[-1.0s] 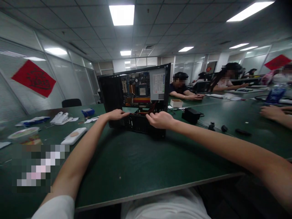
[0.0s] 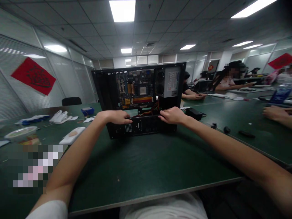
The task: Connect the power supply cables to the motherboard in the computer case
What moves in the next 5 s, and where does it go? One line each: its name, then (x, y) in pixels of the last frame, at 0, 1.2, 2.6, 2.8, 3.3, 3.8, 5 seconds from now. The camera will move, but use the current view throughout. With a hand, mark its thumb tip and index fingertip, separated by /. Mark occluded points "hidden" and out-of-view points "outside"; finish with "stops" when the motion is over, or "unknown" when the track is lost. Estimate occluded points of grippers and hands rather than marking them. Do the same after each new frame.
multicolored power cable bundle: (148, 112) (149, 112) (151, 115) (151, 115) (150, 118) (147, 110) (145, 101)
left hand: (132, 123)/(130, 122) (139, 122)/(144, 110) (141, 114)/(141, 119) (142, 116)/(140, 119) (137, 128)/(142, 126) (141, 110)/(140, 113) (142, 107)/(143, 96)
right hand: (159, 117)/(164, 116) (144, 110)/(144, 110) (147, 110)/(152, 113) (147, 110)/(150, 112) (145, 110)/(148, 110) (143, 102)/(145, 105) (142, 103)/(137, 90)

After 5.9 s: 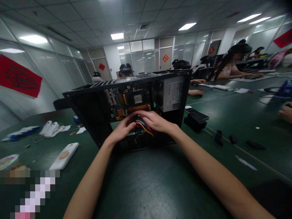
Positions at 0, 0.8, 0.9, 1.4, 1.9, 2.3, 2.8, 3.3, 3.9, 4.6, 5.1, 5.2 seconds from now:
multicolored power cable bundle: (144, 126) (143, 125) (144, 125) (143, 124) (141, 124) (140, 126) (140, 126) (140, 127) (139, 125) stops
left hand: (136, 123)/(137, 114) (130, 123)/(135, 121) (131, 122)/(134, 120) (132, 122)/(132, 119) (137, 118)/(140, 117) (136, 119)/(138, 117) stops
right hand: (140, 117)/(132, 115) (144, 114)/(143, 113) (145, 114)/(144, 112) (145, 115)/(144, 114) (146, 118)/(145, 117) (145, 121)/(144, 120) (146, 123)/(145, 121) (146, 123)/(145, 121) (144, 118)/(142, 118) (144, 116)/(142, 116) stops

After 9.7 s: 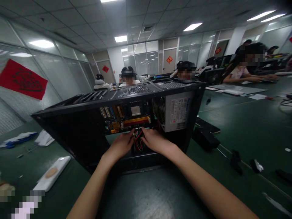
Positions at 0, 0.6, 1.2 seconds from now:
left hand: (134, 139)/(136, 130) (134, 139)/(136, 130) (130, 144)/(128, 147)

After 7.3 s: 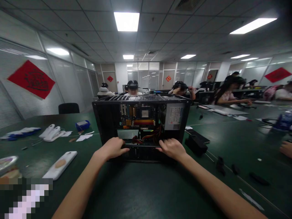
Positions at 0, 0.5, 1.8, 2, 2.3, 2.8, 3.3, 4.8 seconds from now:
multicolored power cable bundle: (148, 137) (148, 137) (145, 131) (149, 134) (148, 134) (149, 132) (142, 136) (145, 137)
left hand: (129, 148)/(122, 149) (131, 154)/(125, 155) (137, 128)/(141, 117) (140, 129)/(142, 120) (138, 131)/(139, 126) (140, 127)/(143, 116) (137, 128)/(140, 123) (138, 132)/(141, 131)
right hand: (157, 147)/(164, 145) (155, 148)/(162, 146) (138, 126)/(137, 119) (142, 124)/(138, 117) (143, 123)/(138, 119) (148, 118)/(143, 115) (145, 126)/(139, 124) (148, 131)/(146, 130)

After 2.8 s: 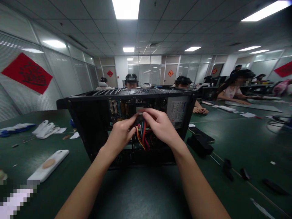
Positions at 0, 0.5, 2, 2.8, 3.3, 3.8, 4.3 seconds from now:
multicolored power cable bundle: (142, 135) (136, 138) (141, 138) stops
left hand: (135, 126)/(139, 113) (133, 127)/(137, 121) (135, 131)/(138, 129) (135, 131)/(136, 130) (136, 130)/(136, 130) (136, 129)/(134, 129) (135, 133)/(133, 133)
right hand: (144, 115)/(138, 112) (141, 125)/(135, 122) (146, 129)/(143, 128) (144, 131)/(143, 129) (144, 131)/(143, 130) (144, 132)/(142, 132) (144, 130)/(142, 129)

